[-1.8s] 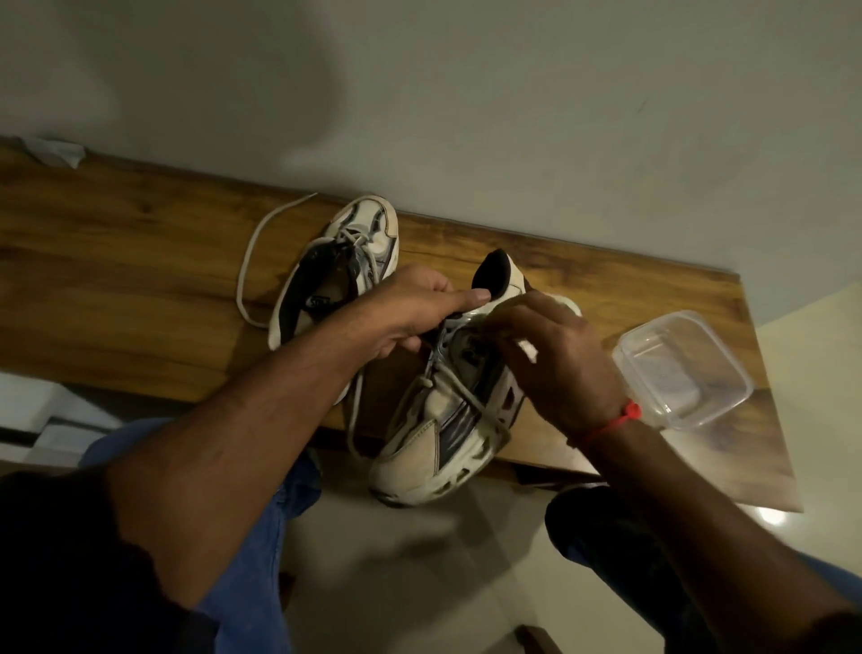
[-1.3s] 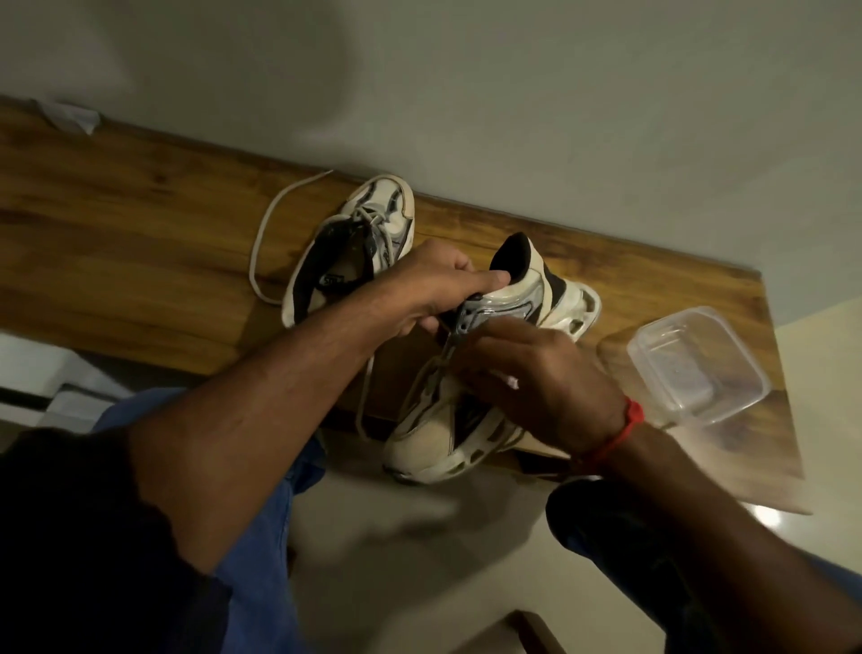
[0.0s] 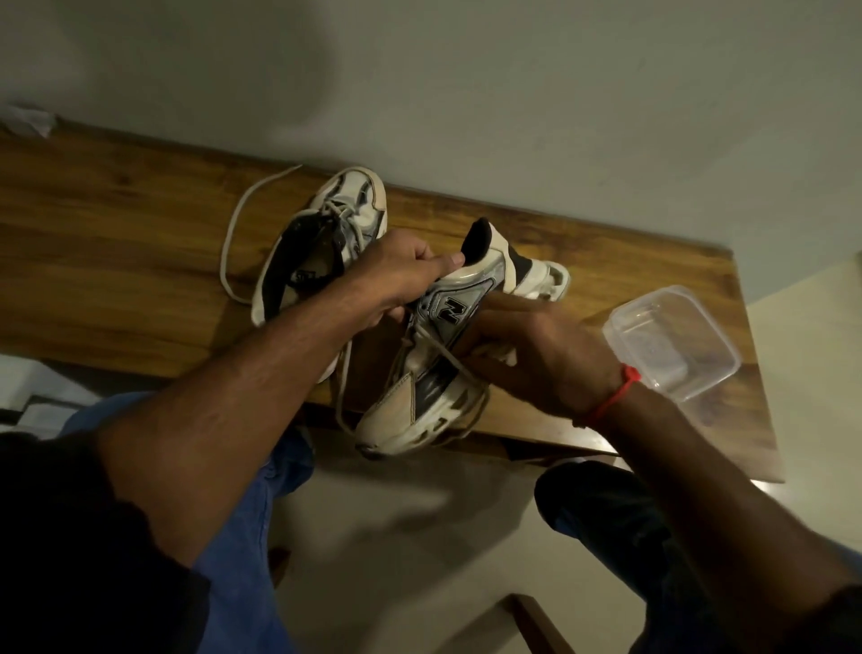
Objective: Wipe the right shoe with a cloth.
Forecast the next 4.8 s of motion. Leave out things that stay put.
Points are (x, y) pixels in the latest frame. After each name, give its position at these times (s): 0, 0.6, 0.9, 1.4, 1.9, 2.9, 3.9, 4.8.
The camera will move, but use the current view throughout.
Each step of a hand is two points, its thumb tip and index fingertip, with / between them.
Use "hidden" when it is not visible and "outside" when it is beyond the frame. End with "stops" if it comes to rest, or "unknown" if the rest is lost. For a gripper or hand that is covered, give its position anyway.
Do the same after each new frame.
white and navy sneaker: (451, 340) (449, 344) (455, 345) (455, 343) (463, 346) (470, 346) (456, 343) (453, 311)
small beige cloth: hidden hidden (516, 294) (514, 291) (523, 287) (540, 279) hidden hidden
left hand: (464, 248)/(438, 273) (463, 252)/(438, 277) (470, 250)/(447, 282) (450, 271)/(443, 279) (466, 271)/(462, 300) (468, 272)/(471, 256) (399, 200)/(385, 121) (472, 250)/(459, 276)
right hand: (466, 353)/(458, 346) (440, 364)/(432, 358) (517, 293)/(519, 286) (516, 291)/(518, 280) (451, 338)/(439, 329) (541, 277)/(543, 266) (526, 293)/(530, 269) (510, 291)/(500, 274)

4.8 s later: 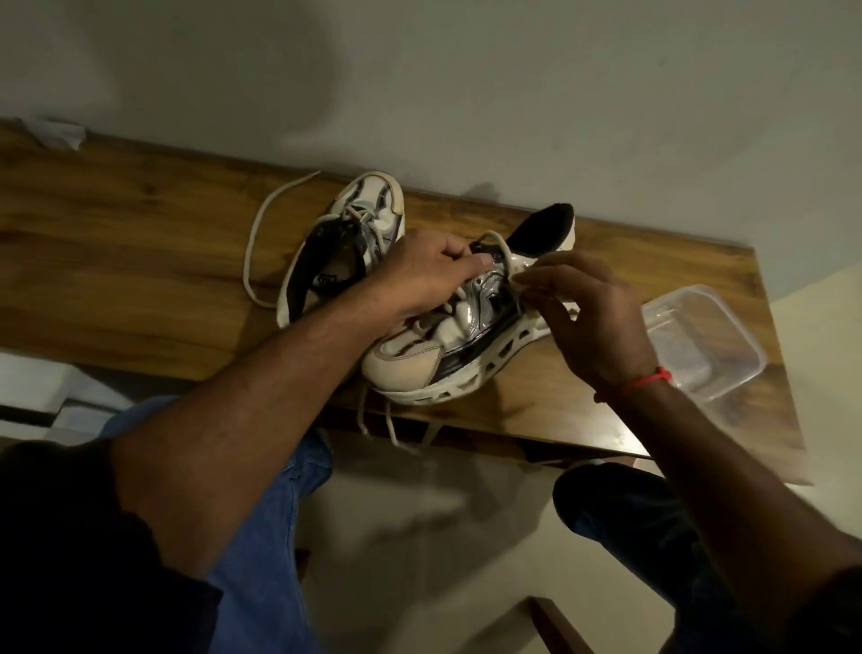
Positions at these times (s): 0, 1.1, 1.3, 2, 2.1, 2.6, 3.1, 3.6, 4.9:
white and navy sneaker: (474, 313) (487, 312) (489, 316) (490, 311) (490, 311) (486, 304) (484, 301) (495, 301) (500, 303)
small beige cloth: hidden hidden hidden hidden (493, 295) (494, 315) hidden hidden hidden
left hand: (493, 252)/(480, 278) (481, 257)/(472, 273) (509, 292)/(501, 195) (485, 294)/(473, 291) (481, 285)/(476, 296) (476, 276)/(464, 300) (472, 277)/(462, 301) (484, 280)/(470, 302) (492, 284)/(481, 307)
right hand: (531, 292)/(521, 275) (504, 313)/(495, 299) (509, 316)/(504, 306) (505, 309)/(499, 292) (506, 306)/(502, 284) (505, 320)/(500, 305) (506, 331)/(497, 319) (456, 382)/(446, 375) (466, 367)/(458, 367)

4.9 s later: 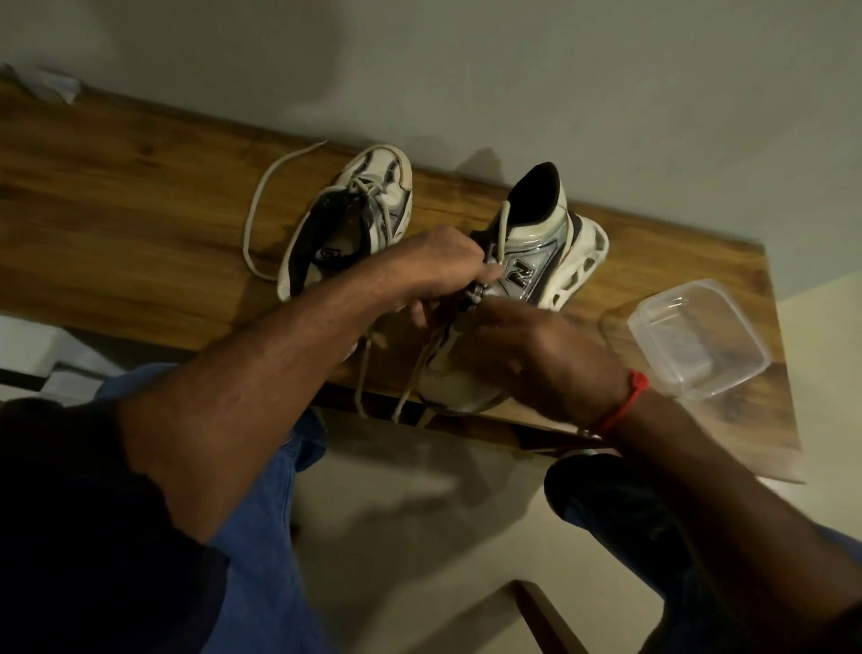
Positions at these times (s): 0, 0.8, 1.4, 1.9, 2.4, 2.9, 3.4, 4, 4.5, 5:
white and navy sneaker: (509, 286) (513, 299) (509, 318) (504, 308) (517, 299) (486, 273) (501, 304) (511, 302) (534, 286) (544, 266)
small beige cloth: hidden (539, 258) (566, 284) (567, 297) (568, 311) (570, 324) (575, 316) (578, 311) (675, 226) (670, 201)
left hand: (502, 266)/(490, 289) (513, 260)/(499, 292) (507, 327)/(520, 302) (493, 309)/(522, 282) (500, 298)/(527, 285) (505, 291)/(507, 263) (544, 284)/(543, 289) (540, 288)/(561, 276) (539, 269)/(579, 243) (543, 242)/(578, 209)
right hand: (473, 349)/(463, 349) (556, 262)/(549, 254) (570, 276)/(568, 269) (447, 427)/(434, 424) (467, 371)/(462, 366) (583, 319)/(575, 312) (594, 316)/(581, 311) (583, 313)/(581, 309) (695, 234)/(695, 220) (708, 208)/(705, 195)

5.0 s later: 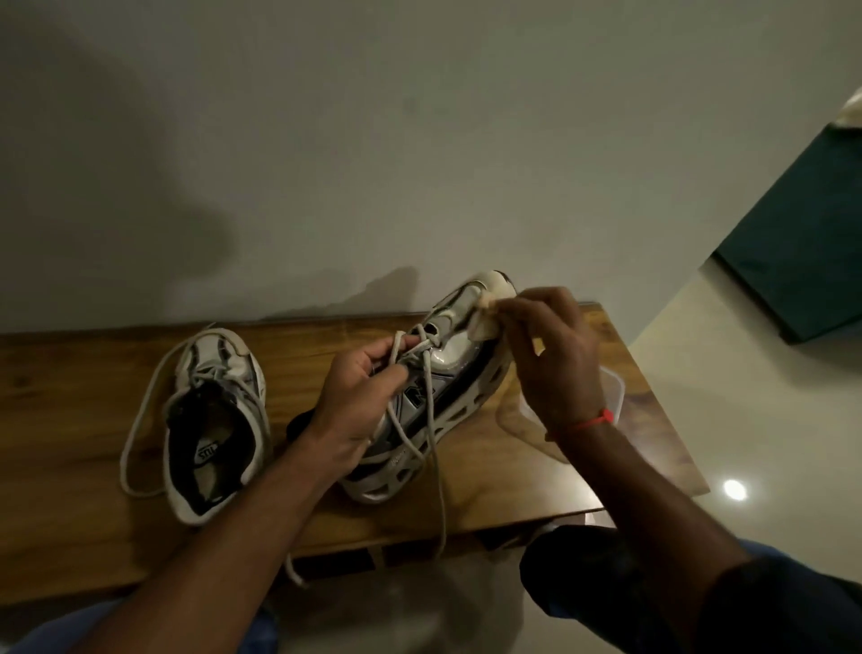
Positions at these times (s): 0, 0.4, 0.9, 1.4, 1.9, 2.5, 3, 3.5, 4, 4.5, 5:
white and navy sneaker: (415, 388) (435, 415) (444, 446) (418, 432) (418, 390) (412, 381) (414, 401) (407, 404) (422, 410) (423, 438) (410, 419)
small beige cloth: (485, 316) (533, 317) (501, 324) (467, 332) (429, 340) (383, 398) (376, 398) (362, 414) (481, 314) (466, 335) (451, 354)
left hand: (408, 369)/(424, 338) (428, 404)/(455, 370) (443, 435)/(478, 402) (424, 411)/(454, 380) (397, 373)/(417, 335) (387, 360)/(400, 321) (377, 351)/(404, 326) (370, 354)/(398, 328) (393, 356)/(421, 343) (417, 376)/(439, 387) (403, 364)/(406, 365)
right hand: (510, 314)/(506, 305) (548, 307)/(540, 301) (497, 368)/(490, 373) (495, 357)/(485, 359) (431, 373)/(427, 354) (397, 399)/(387, 388) (385, 418)/(375, 405) (379, 434)/(365, 425) (503, 313)/(495, 305) (477, 364)/(464, 362) (457, 370)/(449, 361)

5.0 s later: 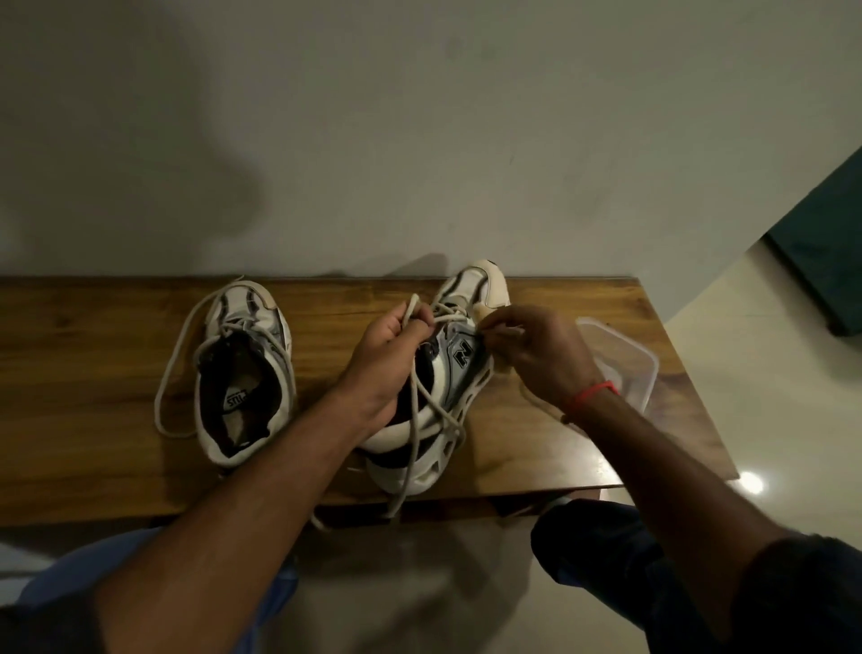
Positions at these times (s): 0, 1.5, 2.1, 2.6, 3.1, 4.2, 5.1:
white and navy sneaker: (438, 380) (389, 398) (393, 395) (398, 390) (420, 363) (432, 375) (455, 313)
small beige cloth: (482, 318) (401, 360) (504, 299) (486, 349) (436, 336) (467, 331) (462, 271)
left hand: (433, 325)/(437, 325) (410, 298)/(421, 284) (413, 310)/(402, 295) (414, 428)/(390, 406) (422, 304)/(419, 333) (418, 312)/(441, 324) (436, 271)/(451, 270)
right hand: (487, 335)/(480, 325) (417, 362)/(404, 359) (504, 289)/(490, 277) (486, 340)/(476, 335) (449, 338)/(436, 327) (475, 332)/(460, 323) (492, 295)/(480, 275)

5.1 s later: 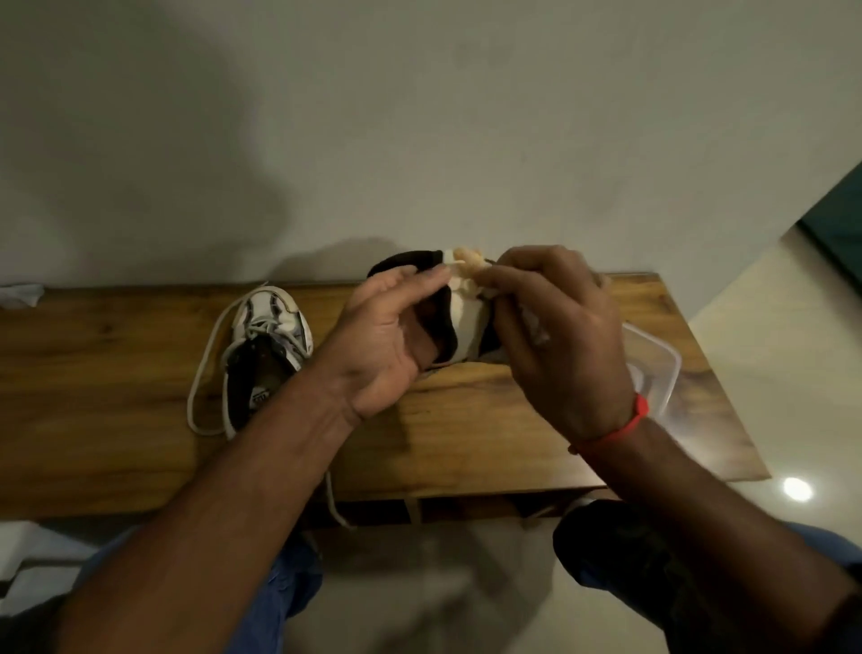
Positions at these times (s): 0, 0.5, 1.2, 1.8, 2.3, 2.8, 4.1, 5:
white and navy sneaker: (465, 310) (442, 315) (444, 319) (455, 345) (396, 359) (430, 387) (423, 400) (422, 396)
small beige cloth: (470, 270) (438, 301) (445, 335) (458, 294) (445, 324) (434, 350) (481, 375) (401, 446)
left hand: (445, 270)/(461, 269) (389, 252)/(416, 246) (437, 254)/(461, 274) (437, 278)/(455, 249) (361, 280)/(365, 262) (396, 297)/(407, 282) (464, 447)/(417, 347) (399, 375)/(417, 373)
right hand: (500, 292)/(487, 273) (466, 293)/(462, 282) (460, 327)/(459, 314) (484, 300)/(478, 288) (413, 414)/(412, 420) (451, 347)/(447, 342) (483, 362)/(478, 358) (414, 447)/(411, 445)

